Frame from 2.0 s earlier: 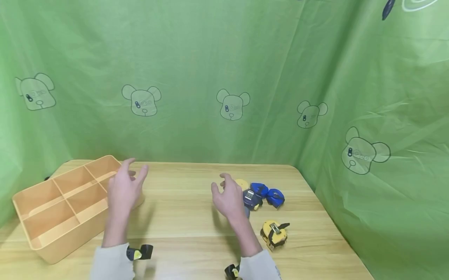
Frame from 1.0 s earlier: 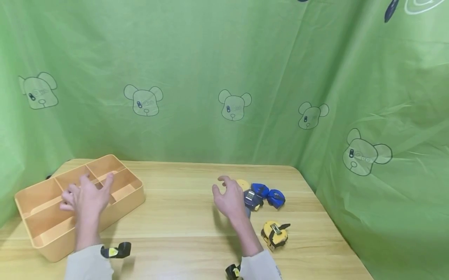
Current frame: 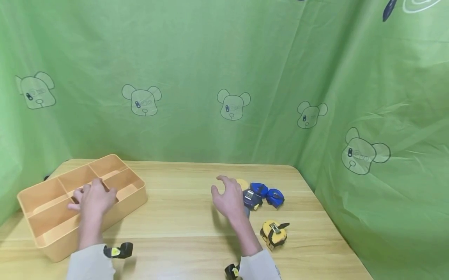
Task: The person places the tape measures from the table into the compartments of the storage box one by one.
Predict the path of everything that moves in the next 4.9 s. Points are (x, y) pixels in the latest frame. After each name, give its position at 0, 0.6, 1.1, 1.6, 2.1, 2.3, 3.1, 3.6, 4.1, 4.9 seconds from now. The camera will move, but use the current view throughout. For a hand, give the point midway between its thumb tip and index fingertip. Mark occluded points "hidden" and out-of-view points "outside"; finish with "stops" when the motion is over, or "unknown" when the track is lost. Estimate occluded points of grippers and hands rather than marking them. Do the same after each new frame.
orange storage box with six compartments: (80, 202) (89, 201) (100, 200) (110, 199) (124, 198) (130, 198) (154, 197) (167, 198) (175, 199) (178, 199)
left hand: (121, 187) (130, 189) (138, 188) (145, 185) (157, 184) (163, 184) (185, 186) (196, 189) (204, 192) (206, 193)

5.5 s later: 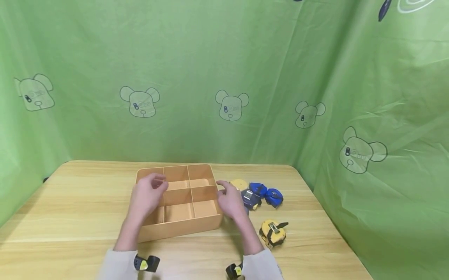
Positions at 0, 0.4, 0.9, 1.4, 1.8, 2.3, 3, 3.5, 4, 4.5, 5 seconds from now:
left hand: (178, 179) (153, 175) (141, 180) (147, 188) (149, 187) (149, 187) (149, 189) (150, 188) (150, 188) (153, 187) (158, 187)
right hand: (228, 185) (228, 186) (228, 186) (228, 186) (229, 187) (229, 187) (229, 188) (228, 188) (229, 187) (232, 190) (237, 193)

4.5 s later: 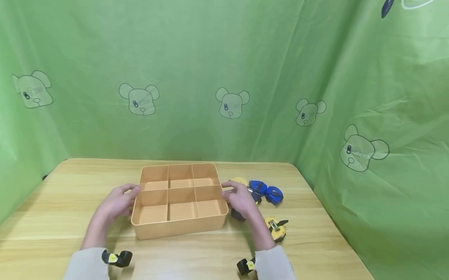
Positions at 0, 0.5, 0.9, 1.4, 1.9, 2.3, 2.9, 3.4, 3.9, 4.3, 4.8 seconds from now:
orange storage box with six compartments: (181, 199) (185, 199) (189, 199) (192, 202) (193, 205) stops
left hand: (153, 185) (158, 185) (161, 185) (165, 187) stops
right hand: (233, 189) (237, 191) (241, 192) (245, 195) (246, 199) (246, 199) (244, 182) (242, 185) stops

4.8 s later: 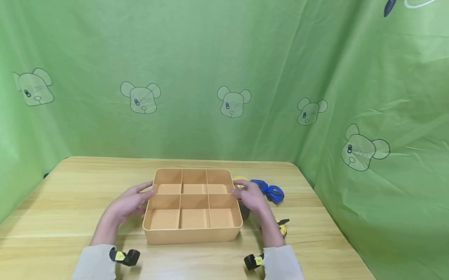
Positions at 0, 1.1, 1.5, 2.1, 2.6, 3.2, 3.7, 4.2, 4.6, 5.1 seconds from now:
right hand: (243, 185) (243, 186) (243, 185) (243, 186) (251, 181) (257, 181) (260, 183) (260, 187) (261, 189) (260, 192)

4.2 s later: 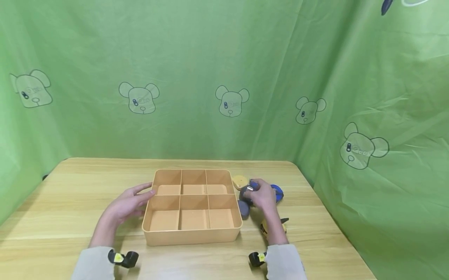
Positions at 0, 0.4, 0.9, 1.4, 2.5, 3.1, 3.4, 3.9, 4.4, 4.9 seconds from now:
black tape measure with metal clip: (248, 194) (248, 194) (248, 194) (249, 194) (255, 198) stops
right hand: (260, 186) (260, 188) (259, 191) (259, 191) (264, 196) stops

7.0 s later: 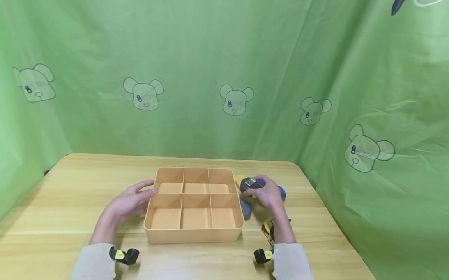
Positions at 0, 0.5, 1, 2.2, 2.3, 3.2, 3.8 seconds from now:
black tape measure with metal clip: (252, 184) (245, 191) stops
right hand: (261, 184) (268, 175) (259, 178) (251, 186) (251, 186) stops

